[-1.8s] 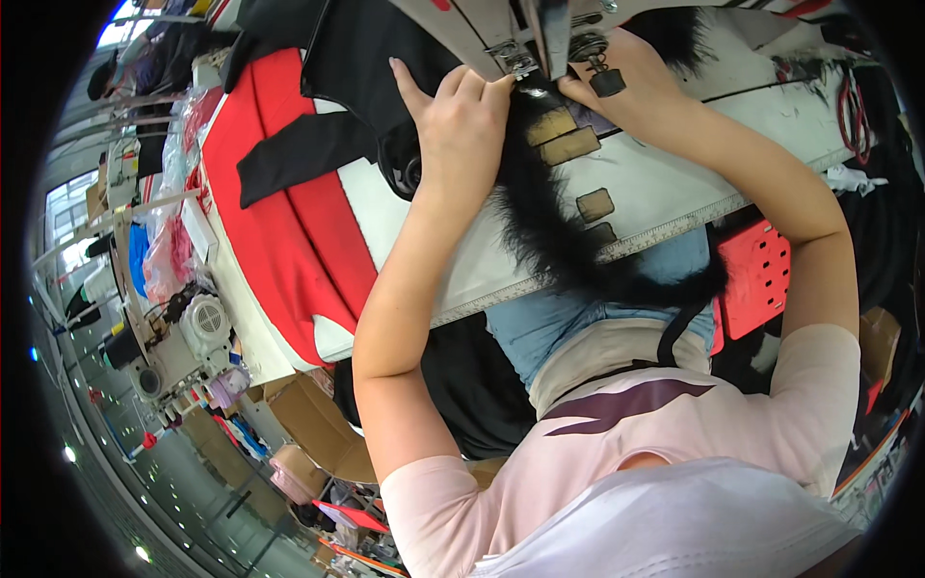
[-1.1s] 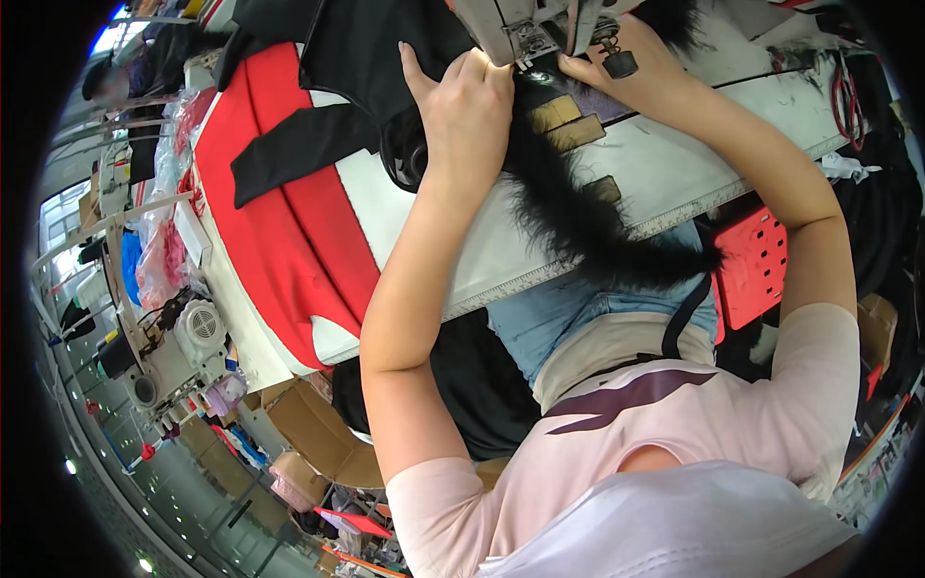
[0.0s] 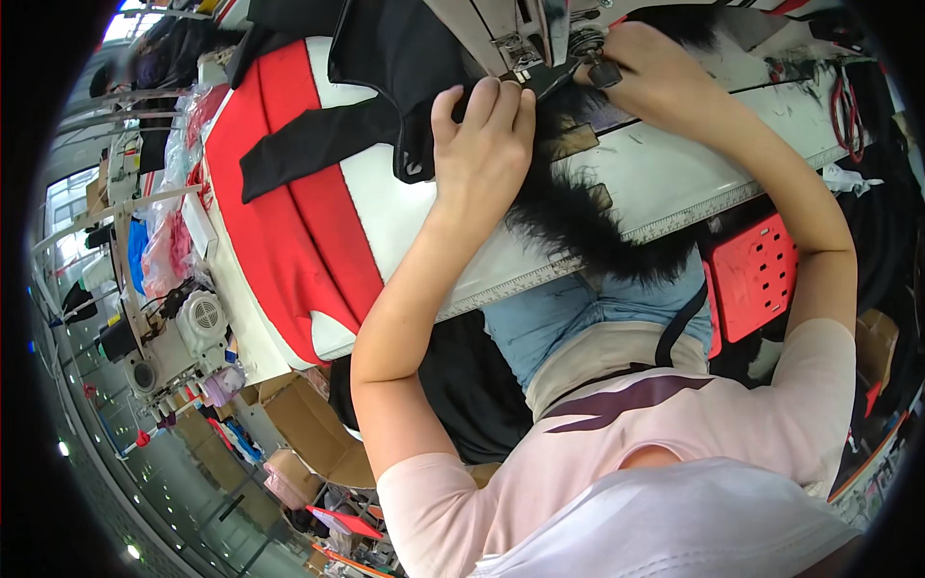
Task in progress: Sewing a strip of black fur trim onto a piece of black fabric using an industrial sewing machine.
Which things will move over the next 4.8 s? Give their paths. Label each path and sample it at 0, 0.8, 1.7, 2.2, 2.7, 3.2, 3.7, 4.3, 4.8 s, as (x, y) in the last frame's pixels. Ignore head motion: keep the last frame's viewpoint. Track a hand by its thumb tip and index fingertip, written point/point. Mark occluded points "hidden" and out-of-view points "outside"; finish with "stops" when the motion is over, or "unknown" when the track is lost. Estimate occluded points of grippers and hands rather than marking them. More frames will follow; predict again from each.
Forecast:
black fur trim strip: (561, 210) (564, 205) (571, 177) (572, 179) (571, 173) (541, 183) (564, 210) (588, 178) (356, 224)
black fabric garment piece: (393, 75) (398, 85) (388, 48) (390, 52) (389, 47) (369, 73) (377, 90) (298, 169) (364, 113)
left hand: (519, 120)/(524, 97) (513, 117)/(513, 107) (498, 91)/(503, 84) (502, 93)/(507, 80) (499, 86)/(496, 87) (322, 163)/(305, 129) (552, 214)/(536, 168) (575, 219)/(566, 204) (274, 340)/(267, 323)
right hand: (612, 89)/(587, 69) (576, 87)/(549, 69) (564, 77)/(566, 59) (559, 71)/(547, 62) (555, 69)/(573, 59) (551, 69)/(569, 59) (558, 63)/(557, 43) (556, 57)/(561, 39) (561, 57)/(568, 41)

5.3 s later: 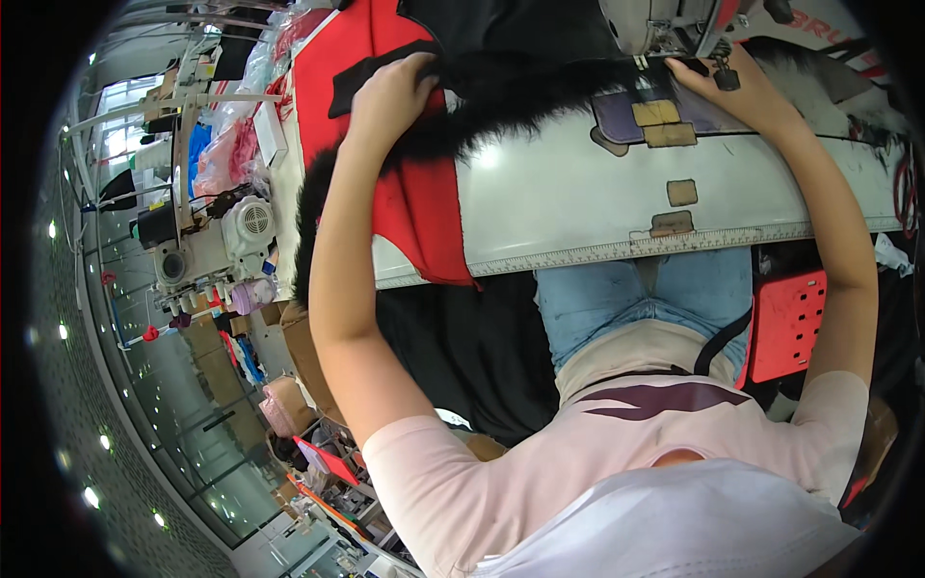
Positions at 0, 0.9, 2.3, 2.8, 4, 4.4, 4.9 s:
black fur trim strip: (441, 133) (445, 128) (473, 135) (470, 134) (470, 129) (470, 130) (453, 134)
black fabric garment piece: (499, 32) (488, 19) (508, 23) (510, 29) (508, 16) (500, 8) (494, 2)
left hand: (430, 69)/(427, 44) (588, 75)/(596, 62) (629, 91)/(630, 80) (629, 106)/(639, 89) (622, 67)/(629, 64) (617, 66)/(617, 66) (601, 66)/(604, 60)
right hand: (678, 66)/(683, 49) (665, 63)/(668, 47) (692, 111)/(665, 96) (686, 115)/(660, 83) (686, 74)/(678, 65) (702, 86)/(704, 82) (683, 62)/(691, 56)

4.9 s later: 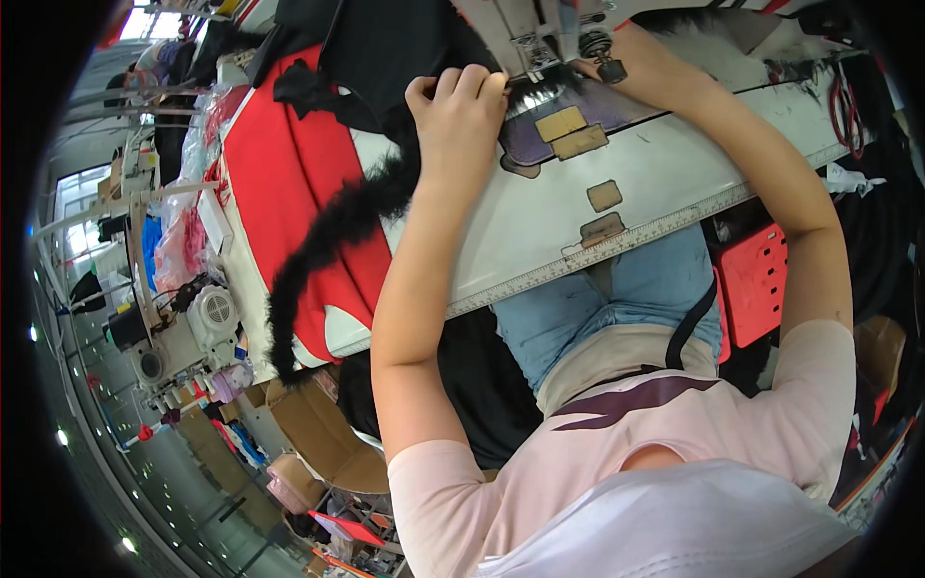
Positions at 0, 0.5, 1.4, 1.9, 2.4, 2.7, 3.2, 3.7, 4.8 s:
black fur trim strip: (373, 199) (386, 207) (389, 208) (390, 199) (392, 199) (389, 202) (388, 205) (384, 247) (391, 226)
black fabric garment piece: (383, 58) (402, 67) (403, 73) (400, 59) (400, 62) (398, 62) (407, 66) (423, 76) (412, 62)
left hand: (499, 94)/(500, 87) (530, 112)/(539, 98) (534, 118)/(534, 109) (518, 103)/(526, 90) (522, 96)/(523, 98) (521, 92)/(521, 92) (522, 137)/(531, 112) (512, 143)/(506, 136) (499, 91)/(504, 71)
right hand: (580, 64)/(588, 55) (588, 97)/(576, 73) (575, 109)/(560, 89) (574, 89)/(569, 70) (573, 82)/(576, 71) (564, 77)/(575, 67) (587, 95)/(573, 79) (592, 110)/(550, 98) (584, 99)/(572, 85)

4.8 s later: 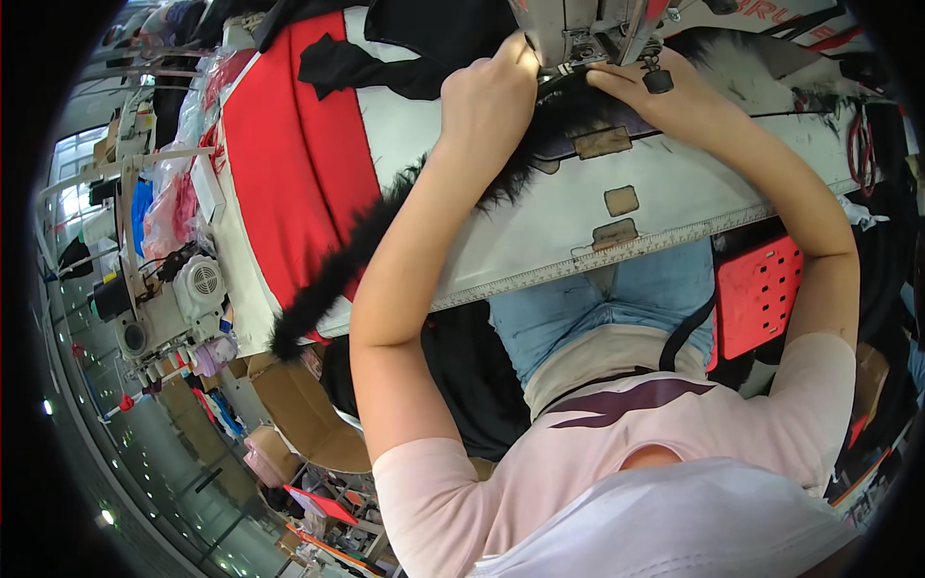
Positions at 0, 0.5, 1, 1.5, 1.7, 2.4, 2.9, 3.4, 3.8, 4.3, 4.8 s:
black fur trim strip: (393, 205) (399, 208) (407, 210) (410, 185) (413, 172) (415, 172) (411, 174) (412, 190) (419, 182) (409, 186) (410, 187)
black fabric garment piece: (434, 36) (440, 43) (439, 41) (436, 32) (437, 26) (444, 27) (439, 24) (449, 20) (452, 22) (452, 27) (454, 36)
left hand: (521, 76)/(528, 57) (550, 111)/(546, 96) (565, 112)/(556, 98) (543, 100)/(547, 83) (544, 93)/(551, 79) (548, 81)/(550, 78) (543, 79)/(540, 81) (551, 100)/(563, 84) (553, 102)/(565, 85) (555, 105)/(562, 97) (547, 100)/(555, 93)
right hand: (610, 97)/(598, 81) (600, 94)/(586, 80) (596, 94)/(593, 78) (596, 78)/(597, 64) (600, 78)/(601, 65) (604, 83)/(612, 69) (601, 70)/(613, 67) (653, 80)/(663, 67) (605, 83)/(618, 64) (624, 98)/(596, 82) (630, 113)/(574, 99)

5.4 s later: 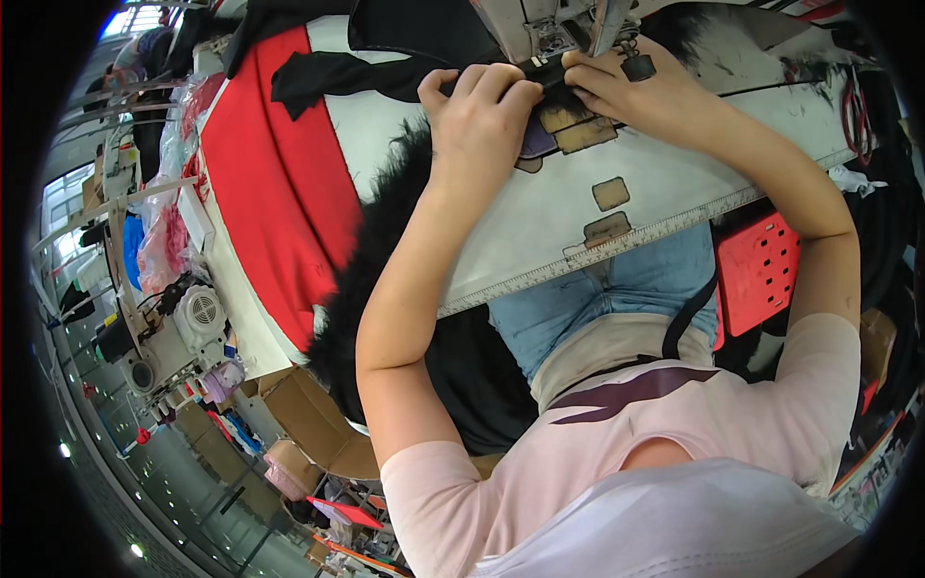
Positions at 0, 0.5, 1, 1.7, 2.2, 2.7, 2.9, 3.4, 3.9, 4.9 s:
left hand: (530, 100)/(533, 93) (518, 86)/(521, 77) (519, 76)/(515, 76) (521, 68)/(513, 64) (542, 102)/(545, 85) (541, 109)/(544, 93) (532, 102)/(532, 89) (529, 98)/(530, 91) (515, 82)/(519, 73) (516, 85)/(516, 88)
right hand: (590, 98)/(569, 73) (575, 69)/(580, 59) (586, 70)/(585, 68) (572, 60)/(604, 58) (631, 78)/(611, 52) (606, 93)/(567, 84) (609, 91)/(574, 83) (587, 84)/(577, 71) (575, 68)/(593, 66) (605, 85)/(624, 83)

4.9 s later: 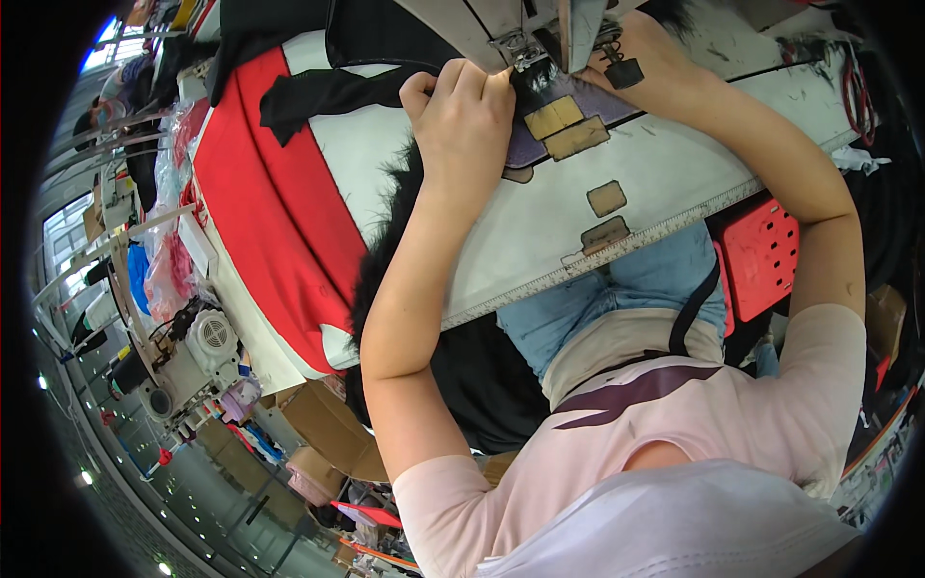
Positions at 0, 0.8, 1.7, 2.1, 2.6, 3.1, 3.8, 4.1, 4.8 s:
black fur trim strip: (390, 224) (418, 182) (405, 197) (420, 183) (415, 190) (416, 199) (410, 193) (429, 197) (455, 206)
black fabric garment piece: (383, 36) (409, 38) (268, 81) (316, 38) (325, 40) (361, 29) (318, 48) (351, 37) (381, 47)
left hand: (501, 89)/(500, 93) (390, 87)/(404, 56) (319, 6)/outside (440, 48)/(455, 33) (440, 51)/(458, 33) (431, 87)/(442, 67) (432, 35)/(442, 16) (429, 65)/(439, 57) (462, 104)/(464, 92)
right hand: (593, 80)/(613, 77) (571, 64)/(575, 53) (552, 54)/(534, 42) (555, 56)/(552, 38) (559, 52)/(535, 37) (564, 57)/(548, 43) (558, 60)/(535, 41) (566, 60)/(541, 43) (560, 53)/(561, 40)

